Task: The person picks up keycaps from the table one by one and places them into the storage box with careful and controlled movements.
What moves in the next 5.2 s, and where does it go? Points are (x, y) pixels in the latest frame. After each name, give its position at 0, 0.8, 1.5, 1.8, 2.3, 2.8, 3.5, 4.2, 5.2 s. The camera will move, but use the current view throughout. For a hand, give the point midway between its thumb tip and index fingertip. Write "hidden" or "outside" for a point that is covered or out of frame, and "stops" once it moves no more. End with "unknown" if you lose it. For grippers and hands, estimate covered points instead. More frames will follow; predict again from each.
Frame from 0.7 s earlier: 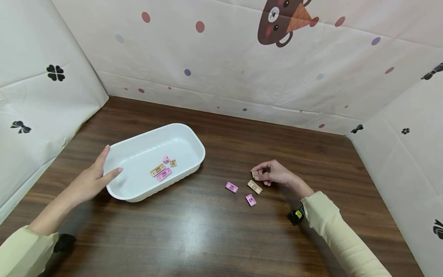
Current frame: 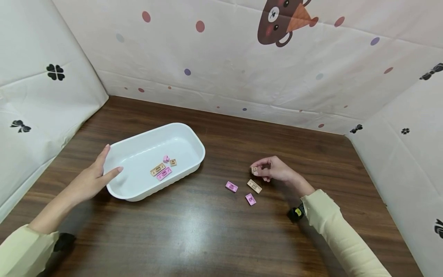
small square tan keycap: (255, 170) (250, 160) (239, 155) (235, 152) (224, 150) (215, 149) (202, 150) (187, 148) (170, 146)
right hand: (255, 171) (250, 162) (240, 157) (234, 154) (223, 152) (214, 151) (200, 153) (185, 150) (168, 149)

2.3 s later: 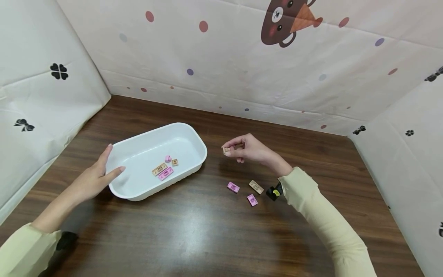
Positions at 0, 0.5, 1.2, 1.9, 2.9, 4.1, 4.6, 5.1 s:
small square tan keycap: (226, 150) (218, 149) (204, 150) (189, 148) (172, 146) (174, 154) stops
right hand: (225, 153) (216, 151) (203, 153) (187, 150) (170, 149) (172, 154) stops

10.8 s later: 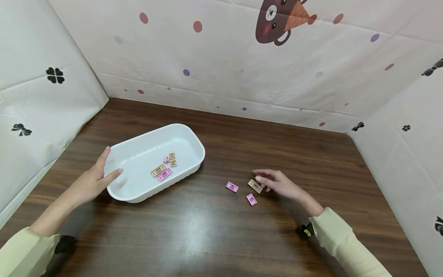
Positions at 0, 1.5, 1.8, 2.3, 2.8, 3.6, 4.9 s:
long tan keycap: (255, 185) (253, 184) (254, 181) (253, 177) (251, 171) (242, 163) (215, 153)
right hand: (257, 177) (257, 189) (259, 186) (258, 181) (256, 175) (246, 168) (219, 156)

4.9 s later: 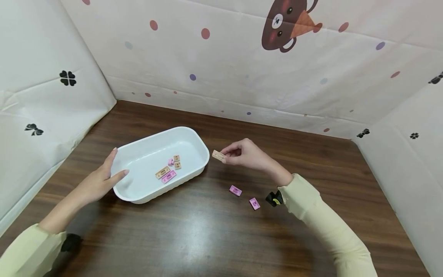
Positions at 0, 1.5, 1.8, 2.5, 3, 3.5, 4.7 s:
long tan keycap: (219, 156) (185, 149) (181, 150) (173, 161) (178, 171) stops
right hand: (223, 159) (189, 152) (184, 153) (176, 161) (173, 166) (175, 160) (184, 164)

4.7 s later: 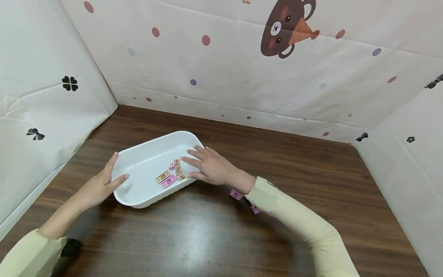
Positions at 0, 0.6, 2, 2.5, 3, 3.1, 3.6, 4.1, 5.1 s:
right hand: (184, 168) (196, 169) unknown

